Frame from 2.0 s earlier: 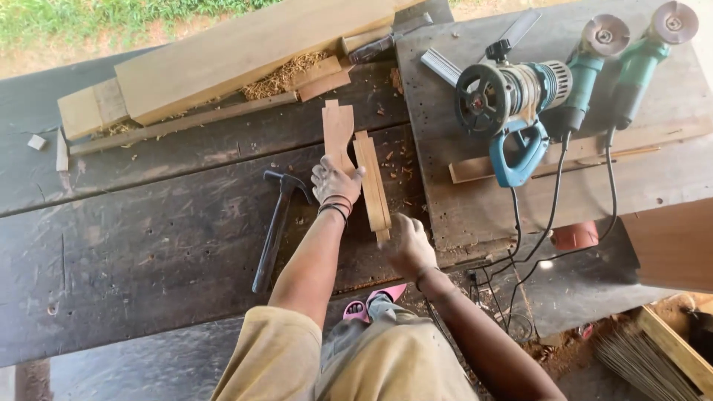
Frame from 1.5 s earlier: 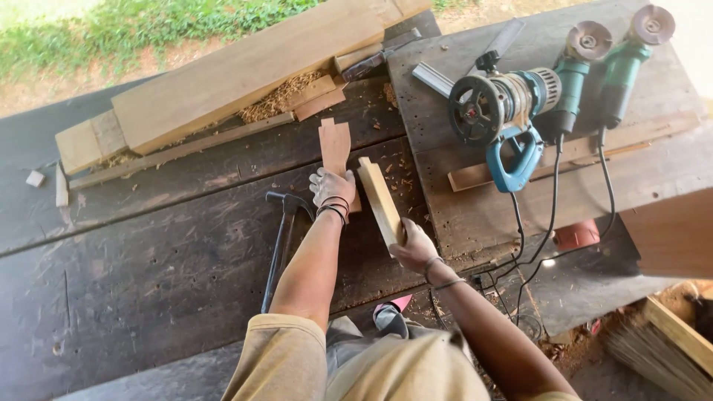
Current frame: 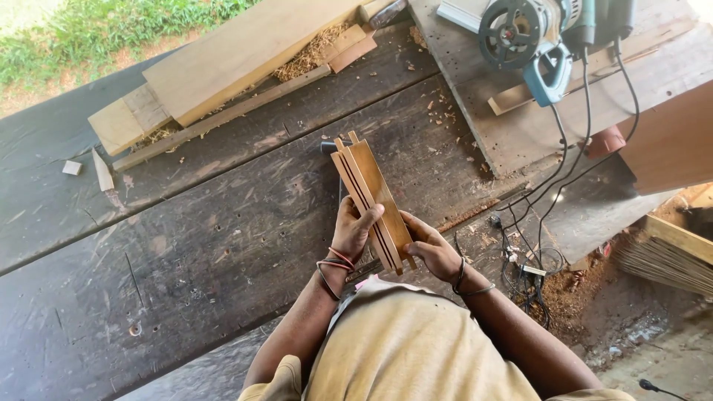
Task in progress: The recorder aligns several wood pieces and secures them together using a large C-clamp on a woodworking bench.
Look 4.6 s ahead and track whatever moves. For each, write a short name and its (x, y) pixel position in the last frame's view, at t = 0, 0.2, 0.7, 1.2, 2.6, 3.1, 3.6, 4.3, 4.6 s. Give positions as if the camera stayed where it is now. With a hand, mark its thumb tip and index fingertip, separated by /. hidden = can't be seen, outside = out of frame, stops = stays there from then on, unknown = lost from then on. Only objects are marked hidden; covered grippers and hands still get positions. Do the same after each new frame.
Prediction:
curved grooved wood piece: (361, 209) (379, 221) (391, 273) (336, 269) (229, 277) (223, 280) (226, 291) (234, 281) (238, 274)
short straight tenoned wood piece: (380, 200) (423, 237) (515, 366) (371, 376) outside outside outside outside outside
left hand: (379, 207)/(372, 194) (400, 223)/(392, 206) (408, 275)/(398, 252) (344, 279)/(362, 255) (248, 317)/(262, 278) (243, 322)/(256, 258) (242, 328)/(252, 267) (243, 325)/(255, 265) (247, 313)/(259, 262)
right hand: (409, 249)/(398, 213) (422, 263)/(411, 226) (468, 325)/(460, 301) (422, 316)/(419, 296) (259, 277)/(263, 243) (236, 290)/(248, 249) (226, 332)/(236, 276) (244, 312)/(256, 255) (264, 280)/(273, 239)

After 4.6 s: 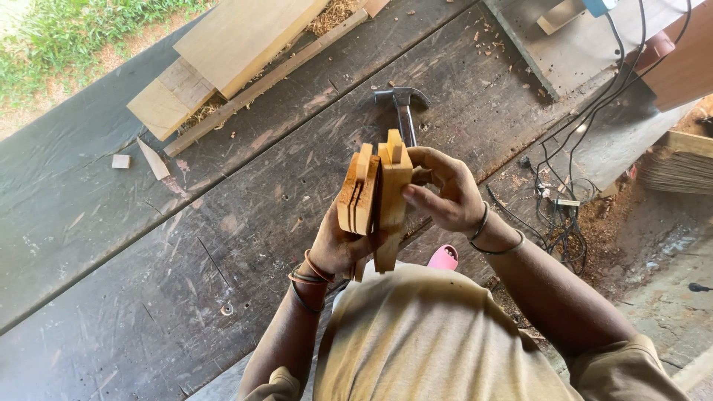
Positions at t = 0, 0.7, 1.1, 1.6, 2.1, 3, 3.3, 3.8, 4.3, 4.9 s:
curved grooved wood piece: (359, 203) (348, 205) (345, 201) (339, 192) (349, 203) (419, 319) outside outside outside (38, 363)
short straight tenoned wood piece: (392, 200) (380, 206) (377, 202) (368, 181) (373, 188) (435, 310) outside outside outside outside
left hand: (382, 235)/(374, 189) (375, 225)/(373, 191) (372, 217)/(369, 188) (355, 178)/(361, 180) (359, 184)/(367, 186) (406, 295)/(395, 290) (376, 350)/(360, 358) outside outside outside
right hand: (408, 191)/(397, 157) (392, 166)/(381, 150) (388, 164)/(377, 150) (380, 188)/(373, 189) (386, 203)/(374, 194) (435, 300)/(401, 280) (420, 376)/(380, 331) outside outside (115, 313)/(111, 280)

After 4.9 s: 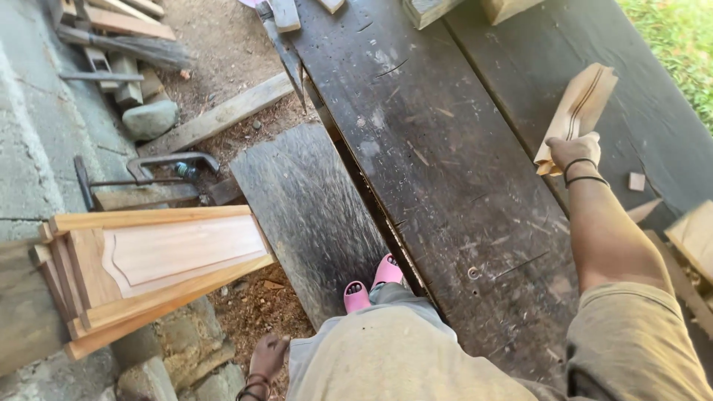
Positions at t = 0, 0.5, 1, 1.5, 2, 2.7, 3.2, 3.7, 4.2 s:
curved grooved wood piece: (570, 117) (576, 134) (574, 92) stops
short straight tenoned wood piece: (590, 111) (577, 146) (584, 118) stops
left hand: (289, 340)/(282, 337) (314, 320)/(298, 321) (324, 320)/(311, 322) (315, 292)/(302, 286) (206, 287)/(181, 282) (143, 285)/(100, 268) (225, 281)/(214, 277) (302, 286)/(296, 269) (353, 322)/(352, 313)
right hand: (547, 139)/(587, 138) (582, 116)/(586, 116) unknown

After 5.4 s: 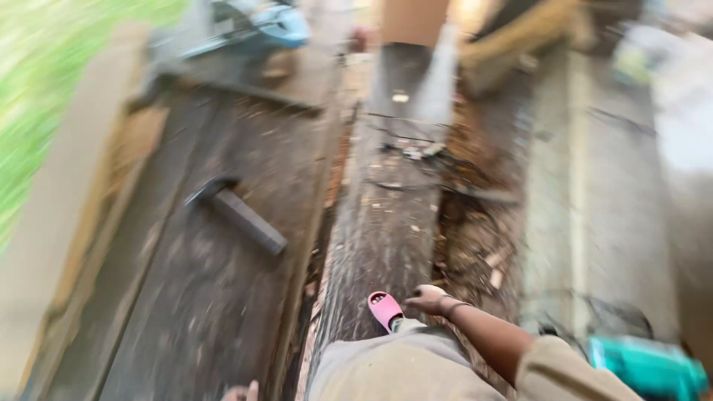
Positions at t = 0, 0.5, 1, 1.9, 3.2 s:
right hand: (405, 303)/(414, 299) (432, 298)/(440, 306) (462, 250)/(467, 256) (452, 241)/(458, 241) (330, 267)/(336, 224)

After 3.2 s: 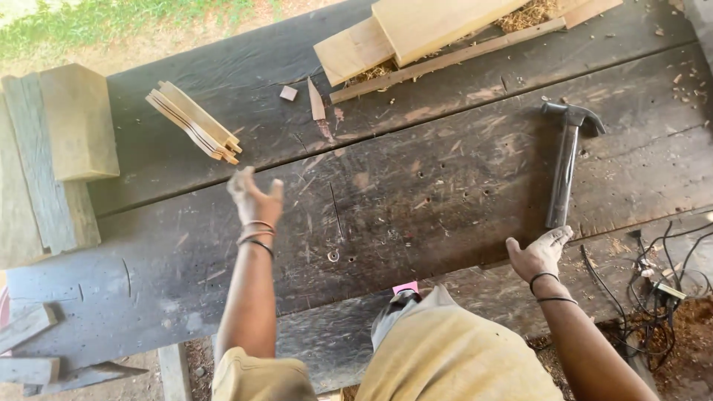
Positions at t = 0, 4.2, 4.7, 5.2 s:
right hand: (508, 239)/(566, 225) outside outside outside

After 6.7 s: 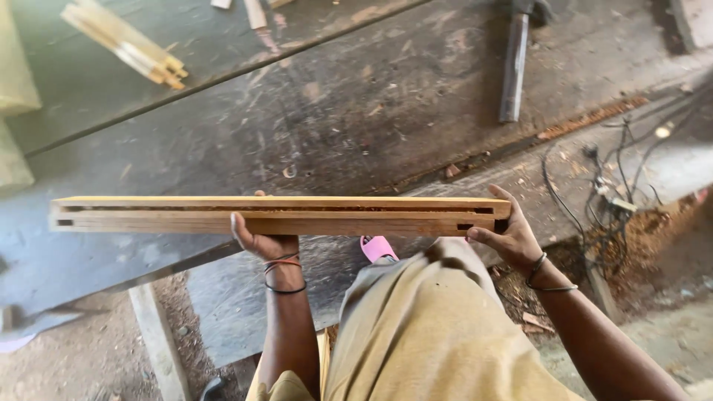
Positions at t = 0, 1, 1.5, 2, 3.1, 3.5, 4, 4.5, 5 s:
pair of long mortised wood rails: (281, 215) (235, 205) (230, 194) (225, 189) (213, 182) (215, 168) (239, 156) (223, 150) (223, 150)
weathered gray wood plank: (9, 156) (9, 156) (9, 156) (9, 156) (9, 156) (9, 156) outside outside outside
left hand: (231, 215)/(254, 194) (201, 222)/(230, 242) (151, 258)/(158, 272) (119, 267)/(83, 253) (112, 247)/(91, 236) (109, 239)/(88, 228) (64, 166)/outside (44, 173)/outside (24, 220)/(31, 212)
right hand: (473, 231)/(491, 186) (367, 156)/(372, 135) (389, 168)/(379, 122) (396, 148)/(402, 110) (396, 146)/(400, 109) (402, 138)/(411, 92) (357, 154)/(352, 97) (330, 160)/(322, 115) (322, 156)/(310, 109)

